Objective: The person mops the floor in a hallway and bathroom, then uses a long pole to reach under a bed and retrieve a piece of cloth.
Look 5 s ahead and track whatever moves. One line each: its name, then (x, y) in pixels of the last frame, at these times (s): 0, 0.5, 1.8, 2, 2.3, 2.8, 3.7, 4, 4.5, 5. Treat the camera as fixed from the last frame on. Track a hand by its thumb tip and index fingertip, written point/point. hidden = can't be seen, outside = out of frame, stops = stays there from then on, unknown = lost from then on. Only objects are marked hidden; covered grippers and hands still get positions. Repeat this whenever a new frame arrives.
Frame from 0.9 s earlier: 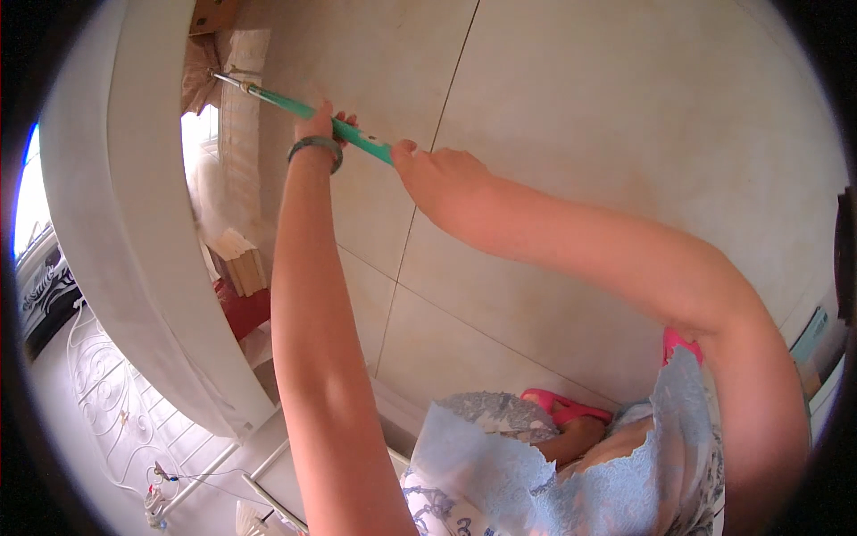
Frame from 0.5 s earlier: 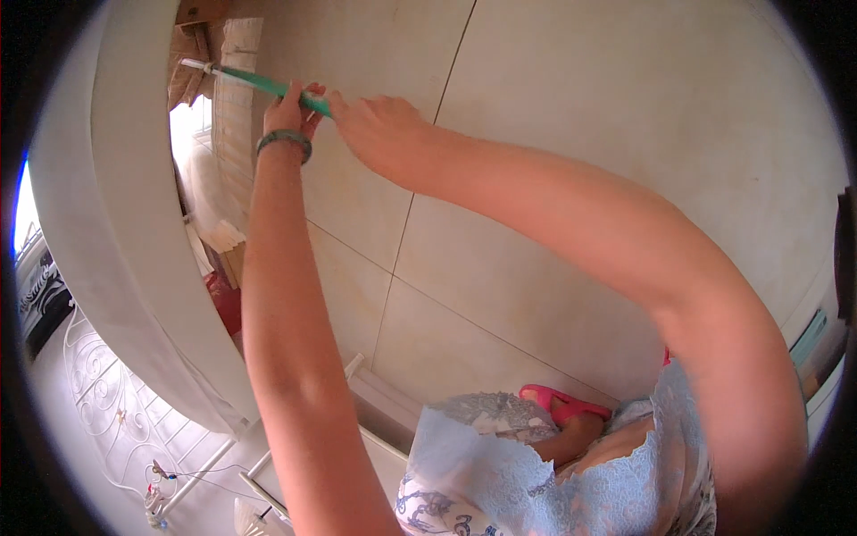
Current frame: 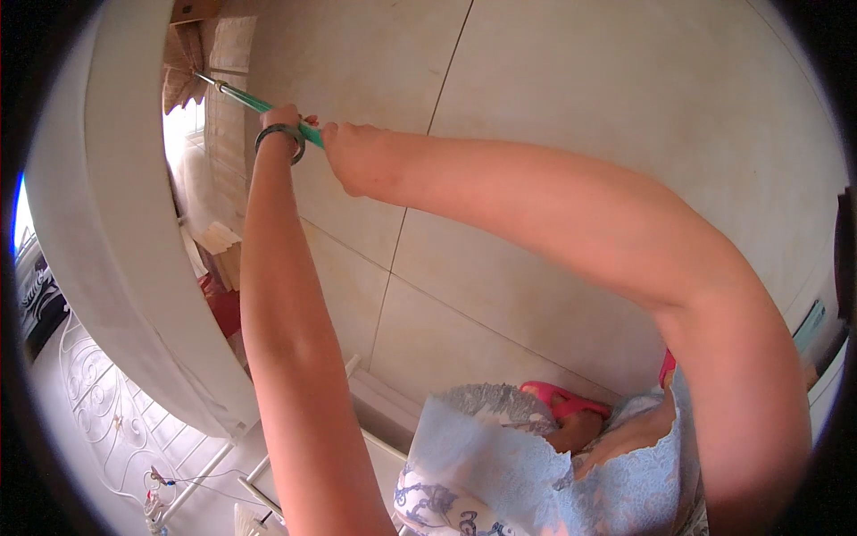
long green pole with yellow fork tip: (221, 87) (232, 94) (442, 208) (466, 182) (293, 99) (206, 110) (464, 115) outside (213, 487) (213, 487)
beige striped cloth bag with gray handles: (182, 70) (185, 67) (54, 165) (89, 178) (187, 156) (201, 160) (334, 169) (334, 169) (319, 174) (268, 285)
left hand: (290, 105)/(298, 108) (316, 125)/(297, 130) (737, 341)/(708, 285) (660, 265)/(640, 244) (454, 137)/(480, 136) (287, 93)/(296, 99) (474, 227)/(473, 195) (272, 265)/(259, 278) (275, 256)/(268, 246) (333, 530)/(269, 466)
right hand: (355, 169)/(344, 142) (398, 203)/(373, 157) (798, 365)/(798, 336) (788, 372)/(788, 354) (738, 318)/(738, 296) (472, 192)/(456, 153) (782, 367)/(786, 359) (786, 335)/(789, 330) (794, 258)/(798, 246) (67, 416)/(85, 436)

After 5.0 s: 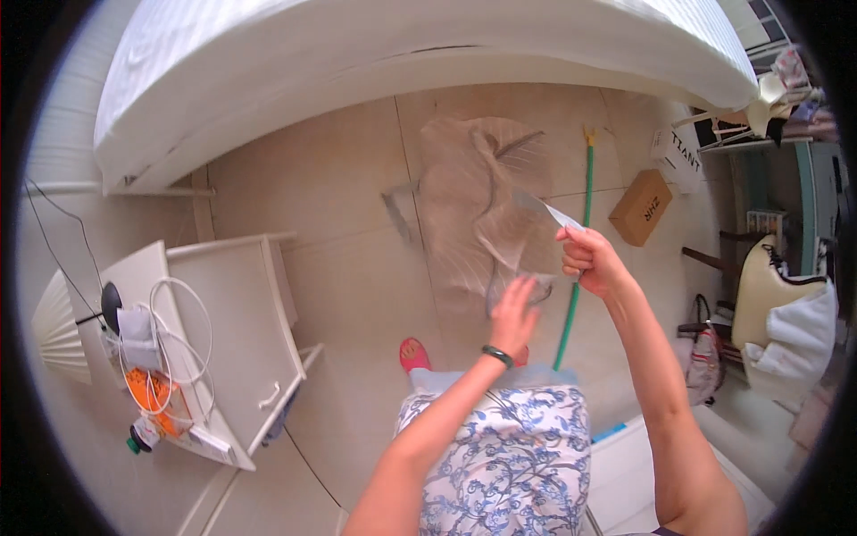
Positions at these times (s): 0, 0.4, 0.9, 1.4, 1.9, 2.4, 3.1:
beige striped cloth bag with gray handles: (482, 214) (491, 226) (472, 246) (475, 242) (482, 239) (510, 227) (543, 236)
left hand: (535, 309)/(533, 284) (453, 331)/(440, 325) (475, 326)/(469, 322) (454, 363)/(452, 355) (409, 433)/(407, 425) (373, 520)/(371, 510) unknown
right hand: (572, 229)/(566, 240) (618, 276)/(606, 272) (664, 212)/(656, 219) (512, 309)/(521, 301) (530, 278)/(538, 269) (581, 228)/(581, 215) (704, 201)/(698, 177)

